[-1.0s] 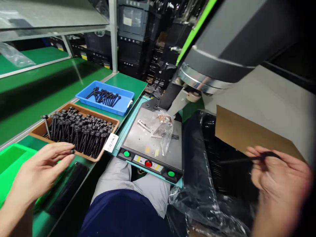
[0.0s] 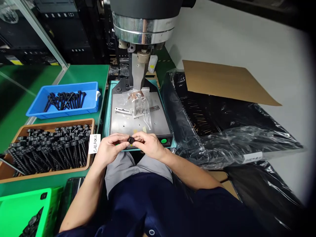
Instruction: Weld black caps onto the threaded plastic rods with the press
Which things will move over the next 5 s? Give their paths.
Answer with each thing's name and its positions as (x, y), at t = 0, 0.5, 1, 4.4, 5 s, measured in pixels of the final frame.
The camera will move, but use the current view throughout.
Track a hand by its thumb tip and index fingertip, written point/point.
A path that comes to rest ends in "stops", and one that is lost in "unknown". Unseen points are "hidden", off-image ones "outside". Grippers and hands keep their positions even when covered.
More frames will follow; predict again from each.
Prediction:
black threaded plastic rod: (133, 140) (135, 139) (141, 152) (140, 99) (140, 99)
small black cap: (130, 140) (132, 138) (134, 140) (140, 93) (140, 93)
left hand: (129, 144)/(130, 139) (132, 142)/(132, 139) (130, 113)/(124, 106) (136, 101)/(131, 93) (135, 104)/(129, 95)
right hand: (133, 144)/(130, 137) (133, 143)/(131, 137) (132, 144)/(132, 138) (143, 105)/(142, 104) (149, 124)/(146, 118)

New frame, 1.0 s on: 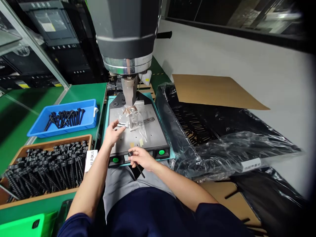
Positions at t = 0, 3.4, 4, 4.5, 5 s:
black threaded plastic rod: (138, 167) (133, 114) stops
small black cap: (130, 154) (133, 108) stops
left hand: (125, 127)/(120, 121) (130, 116)/(126, 109) (129, 119)/(124, 110) (128, 118)/(124, 112) (116, 151)/(108, 142)
right hand: (128, 158)/(128, 152) (139, 118)/(138, 117) (145, 137)/(142, 130) (146, 137)/(142, 132) (159, 149)/(160, 140)

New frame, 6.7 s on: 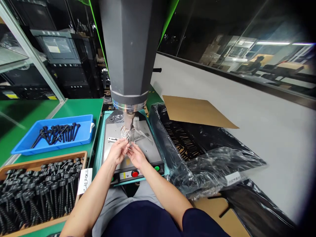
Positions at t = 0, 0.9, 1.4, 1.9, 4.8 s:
black threaded plastic rod: (132, 132) (131, 132) (131, 137) (130, 166) hidden
small black cap: hidden (130, 127) (132, 133) (126, 155) hidden
left hand: (128, 141)/(125, 139) (127, 138)/(123, 136) (125, 139)/(121, 136) (126, 143)/(122, 141) (69, 209)/(67, 206)
right hand: (132, 146)/(131, 143) (129, 128)/(129, 125) (129, 134)/(133, 133) (122, 157)/(124, 158) (171, 131)/(173, 136)

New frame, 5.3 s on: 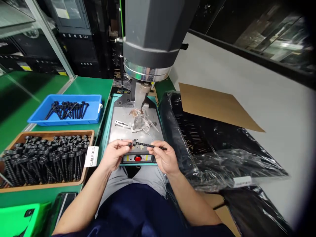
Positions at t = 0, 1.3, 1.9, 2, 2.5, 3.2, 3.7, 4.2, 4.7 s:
clear plastic film: (142, 120) (142, 120) (142, 120) (142, 120) (141, 119) (136, 118) stops
black threaded plastic rod: (148, 145) (134, 150) (145, 160) (147, 160) (137, 153) (143, 118) (141, 115) stops
small black cap: (131, 145) (127, 142) (142, 148) (144, 147) (134, 142) (144, 115) (142, 110) stops
left hand: (130, 148)/(126, 145) (126, 145)/(124, 144) (139, 150)/(140, 145) (133, 139)/(133, 135) (136, 127)/(133, 124) (137, 120)/(133, 111) (134, 116)/(130, 109) (135, 118)/(131, 110) (137, 119)/(132, 110)
right hand: (155, 149)/(156, 147) (139, 159)/(136, 156) (143, 148)/(138, 146) (144, 147)/(140, 146) (132, 141)/(130, 139) (140, 118)/(142, 113) (139, 110)/(138, 107) (138, 111)/(138, 109) (145, 109)/(143, 105)

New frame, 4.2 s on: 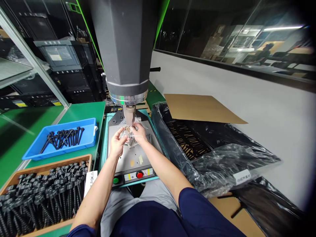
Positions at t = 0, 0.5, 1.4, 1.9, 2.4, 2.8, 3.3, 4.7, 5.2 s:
clear plastic film: (129, 135) (130, 134) (134, 134) (133, 135) (135, 137) (135, 137) (136, 134) (139, 137) (139, 137)
left hand: (129, 135)/(124, 128) (130, 136)/(125, 128) (132, 141)/(125, 130) (132, 141)/(126, 130) (132, 140)/(126, 129) (133, 139)/(128, 128) (131, 138)/(123, 128) (114, 179)/(106, 170) (128, 146)/(121, 138)
right hand: (130, 127)/(131, 126) (137, 124)/(135, 121) (139, 148)/(138, 141) (138, 118)/(136, 118) (131, 122)/(133, 128) (131, 122)/(134, 128) (138, 116)/(134, 121) (163, 170)/(166, 158) (161, 167)/(159, 161)

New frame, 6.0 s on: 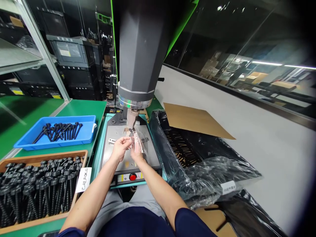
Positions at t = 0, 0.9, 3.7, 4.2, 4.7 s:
small black cap: hidden hidden hidden (28, 231) (100, 171)
left hand: (133, 141)/(131, 139) (124, 133)/(123, 133) outside (25, 235)/(28, 227) (99, 174)/(96, 173)
right hand: (131, 142)/(132, 135) (128, 136)/(131, 133) unknown

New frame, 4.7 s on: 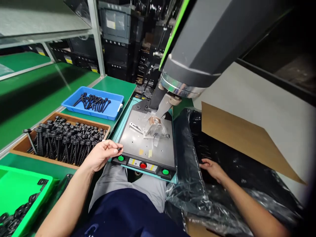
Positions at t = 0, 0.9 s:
small black cap: (119, 149) (148, 150)
black threaded plastic rod: (202, 164) (149, 153)
left hand: (119, 151)/(116, 148) (147, 153)/(145, 148)
right hand: (201, 154)/(207, 157) (148, 154)/(147, 155)

